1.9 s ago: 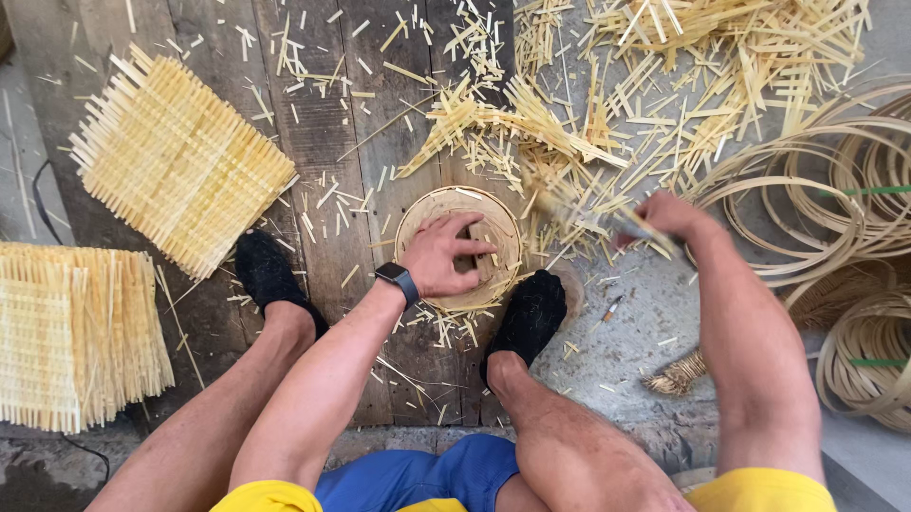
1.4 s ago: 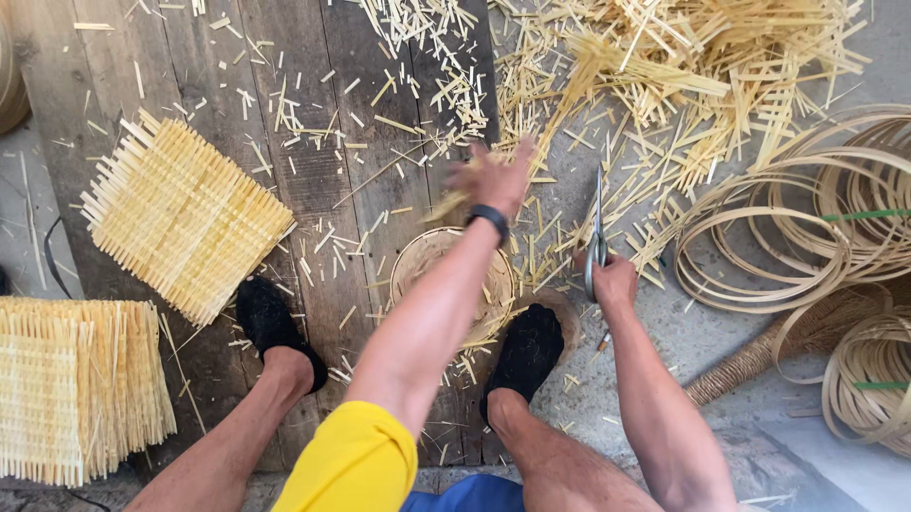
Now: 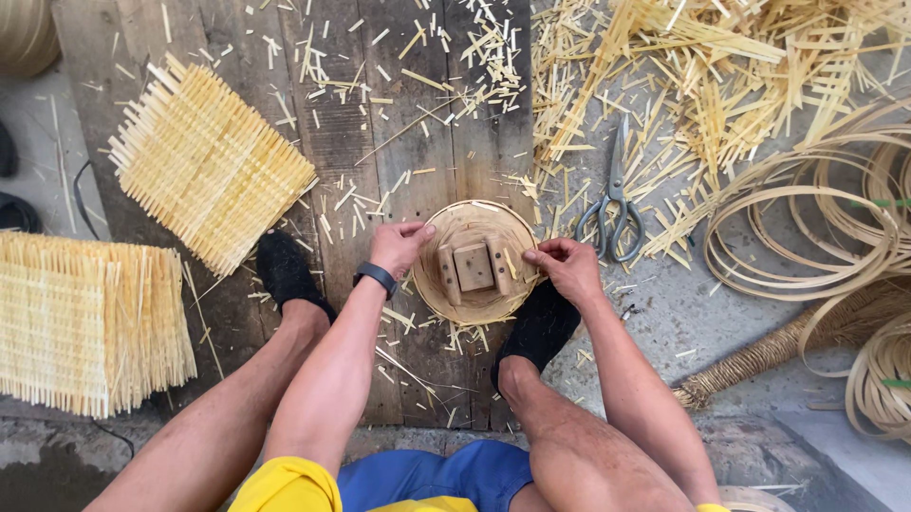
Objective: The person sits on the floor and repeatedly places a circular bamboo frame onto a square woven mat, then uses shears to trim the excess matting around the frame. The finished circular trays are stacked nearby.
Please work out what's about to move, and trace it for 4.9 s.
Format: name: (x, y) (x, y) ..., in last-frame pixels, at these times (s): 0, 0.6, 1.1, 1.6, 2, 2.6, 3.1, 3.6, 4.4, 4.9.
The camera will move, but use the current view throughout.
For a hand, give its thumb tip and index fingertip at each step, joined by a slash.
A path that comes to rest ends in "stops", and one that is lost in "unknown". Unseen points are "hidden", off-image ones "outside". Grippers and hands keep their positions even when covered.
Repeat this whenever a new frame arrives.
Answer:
round wooden mold with block base: (474, 263) (470, 231) (466, 231) (490, 244) (495, 251) (568, 269) (473, 241) (455, 212) hidden hidden
round woven bamboo tray: (474, 263) (471, 235) (466, 229) (493, 214) (461, 222) outside outside outside stops
woven bamboo mat: (211, 165) (211, 165) (211, 165) (211, 165) (211, 165) (211, 165) (211, 165) (211, 150) (431, 218) (445, 196)
left hand: (431, 229)/(425, 226) (419, 257)/(434, 254) (419, 259)/(425, 250) (458, 237)/(458, 208) (419, 197)/(422, 201) outside (419, 223)/(427, 222) (278, 209)/(246, 179) (433, 302)/(448, 279) (383, 209)/(376, 202)
right hand: (529, 255)/(540, 253) (515, 266)/(514, 276) (537, 255)/(527, 264) (487, 258)/(497, 235) (524, 275)/(514, 241) (598, 292)/(585, 263) (539, 236)/(501, 227) (526, 253)/(512, 253) (509, 231)/(518, 227) (510, 208)/(520, 203)

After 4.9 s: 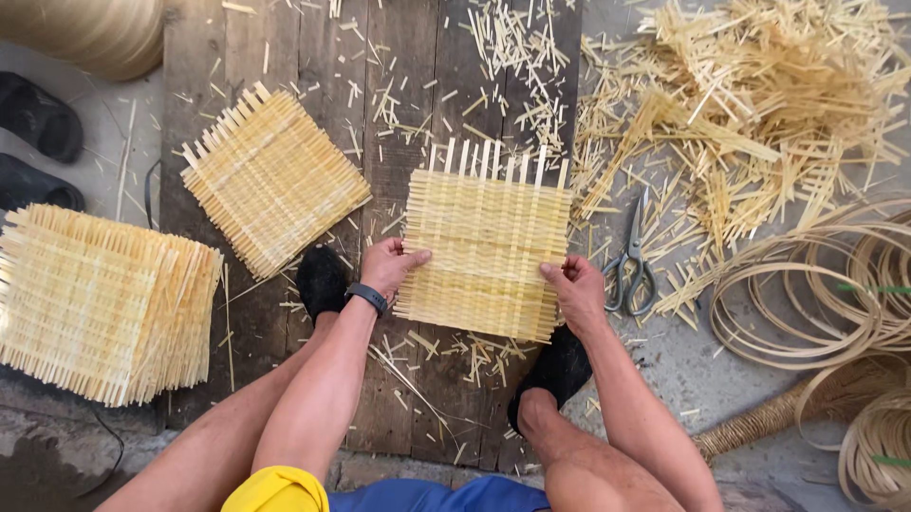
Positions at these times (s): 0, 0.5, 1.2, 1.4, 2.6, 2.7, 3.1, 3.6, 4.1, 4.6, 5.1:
thin bamboo hoop: hidden hidden hidden (852, 322) (525, 268) (519, 266) (511, 265) (507, 240) (515, 235) (503, 233) (503, 237)
left hand: (427, 254)/(420, 247) (440, 258)/(433, 250) (439, 261)/(400, 237) (431, 247)/(377, 217) (402, 211)/(422, 247) (402, 210)/(416, 251) (387, 197)/(395, 242) (390, 199)/(400, 240) (403, 216)/(412, 254) (441, 220)/(437, 214) (441, 230)/(437, 220)
right hand: (544, 266)/(551, 263) (558, 268)/(564, 263) (871, 338)/outside outside (638, 193)/(625, 158) (636, 195)/(627, 160) (652, 218)/(609, 197) (642, 222)/(621, 272) (649, 232)/(627, 281) (569, 232)/(578, 222) (566, 239)/(578, 230)

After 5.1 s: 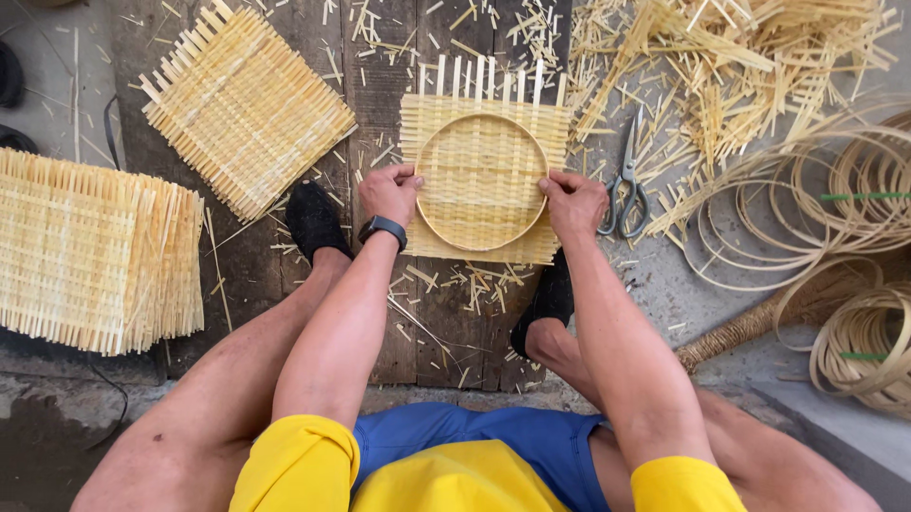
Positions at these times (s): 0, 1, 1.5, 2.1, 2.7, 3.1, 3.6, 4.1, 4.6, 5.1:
woven bamboo mat: (483, 176) (483, 176) (483, 176) (483, 176) (483, 137) (487, 137) (479, 142) (483, 164) (487, 150) (479, 164)
left hand: (417, 179)/(413, 168) (422, 184)/(416, 183) (421, 185)/(412, 180) (422, 182)/(413, 177) (481, 117)/(477, 111) (482, 122)/(482, 112) (483, 113)/(473, 130) (483, 121)/(473, 137) (447, 111)/(434, 117) (434, 146)/(432, 163)
right hand: (544, 181)/(555, 172) (549, 196)/(554, 195) (541, 189)/(551, 183) (534, 185)/(547, 181) (469, 231)/(446, 181) (449, 226)/(445, 183) (503, 117)/(500, 110) (517, 130)/(515, 164) (462, 108)/(476, 125) (454, 117)/(467, 132)

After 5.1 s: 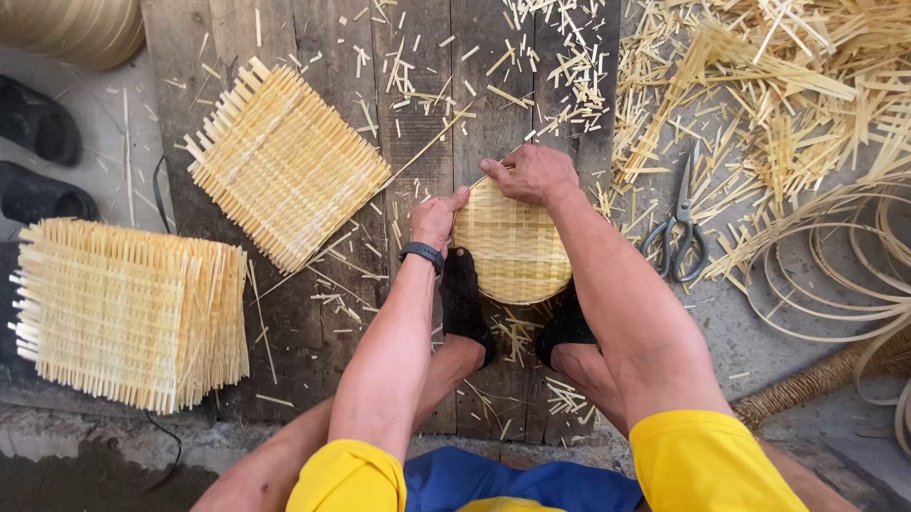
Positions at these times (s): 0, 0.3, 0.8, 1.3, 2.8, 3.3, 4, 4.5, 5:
large metal shears: (682, 218) (682, 218) (648, 227) (655, 237) (615, 248) (596, 232) (602, 237) (596, 230) (596, 224)
woven bamboo mat: (514, 239) (525, 222) (518, 242) (519, 235) (521, 235) (523, 247) (523, 249) (530, 257) (525, 251)
thin bamboo hoop: (514, 239) (526, 227) (523, 253) (526, 244) (526, 240) (529, 250) (530, 252) (538, 260) (532, 254)
left hand: (466, 192)/(464, 206) (496, 195)/(482, 173) (496, 301)/(516, 279) (557, 292)/(560, 212) (571, 260)/(531, 206) (565, 280)/(544, 220) (557, 279)/(506, 215) (545, 296)/(537, 220) (528, 303)/(542, 219)
right hand: (487, 168)/(502, 175) (658, 164)/(674, 151) (639, 263)/(658, 251) (644, 271)/(643, 262) (620, 272)/(646, 261) (618, 252)/(638, 242) (611, 262)/(644, 239) (612, 252)/(636, 234) (618, 240)/(634, 228)

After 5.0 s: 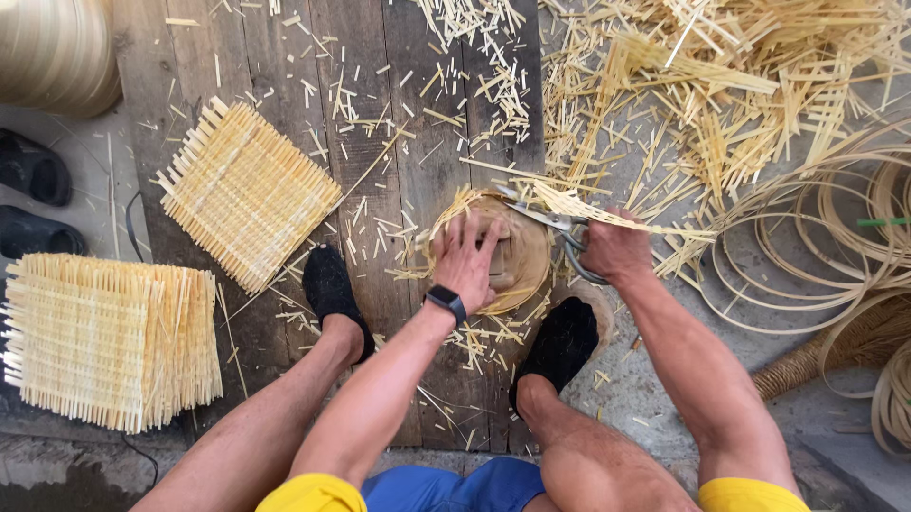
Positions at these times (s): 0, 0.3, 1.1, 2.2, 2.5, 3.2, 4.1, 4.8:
large metal shears: (564, 225) (564, 223) (571, 232) (548, 228) (568, 237) (565, 237) (667, 279) (647, 199)
left hand: (492, 301)/(496, 218) (500, 288)/(491, 217) (507, 265)/(458, 213) (506, 291)/(471, 223) (494, 299)/(484, 227) (502, 306)/(502, 233) (512, 302)/(506, 227) (500, 214)/(486, 192)
right hand: (584, 239)/(601, 227) (580, 242)/(607, 227) (593, 243)/(609, 236) (574, 248)/(596, 231) (580, 252)/(600, 229) (592, 251)/(600, 235) (644, 294)/(664, 302) (623, 241)/(653, 225)

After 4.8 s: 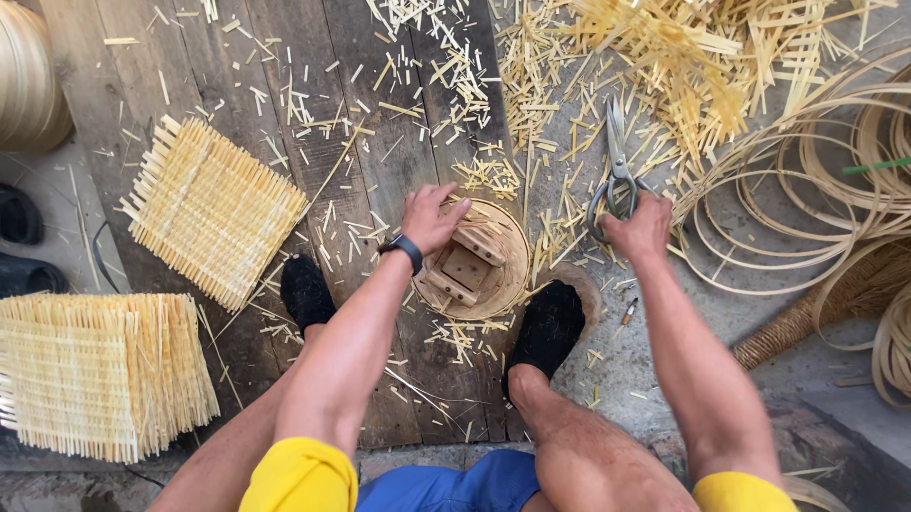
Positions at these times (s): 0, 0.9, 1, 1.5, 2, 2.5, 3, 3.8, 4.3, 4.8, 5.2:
round wooden mold with block base: (470, 259) (473, 265) (472, 267) (469, 255) (475, 246) (470, 244) (490, 254) (531, 247) (545, 260) (450, 239) (455, 234)
woven bamboo mat: (470, 259) (473, 265) (471, 268) (470, 258) (474, 248) (469, 247) (471, 237) (448, 259) outside hidden hidden
thin bamboo hoop: (470, 259) (473, 265) (471, 268) (470, 258) (474, 248) (469, 247) (471, 237) (448, 259) outside hidden hidden
left hand: (471, 202)/(456, 180) (425, 217)/(421, 219) (424, 242)/(419, 241) (409, 238)/(414, 233) (437, 280)/(443, 278) (447, 290)/(451, 285) (447, 270)/(441, 239) (397, 264)/(400, 260) (465, 202)/(471, 203) (387, 222)/(383, 211) (268, 251)/(245, 233)
right hand: (602, 215)/(631, 195) (522, 263)/(528, 257) (521, 264)/(528, 260) (525, 258)/(523, 257) (518, 271)/(516, 274) (516, 268)/(514, 273) (484, 267)/(508, 235) (563, 264)/(544, 241) (577, 280)/(556, 253) (504, 265)/(490, 267) (525, 280)/(511, 281)

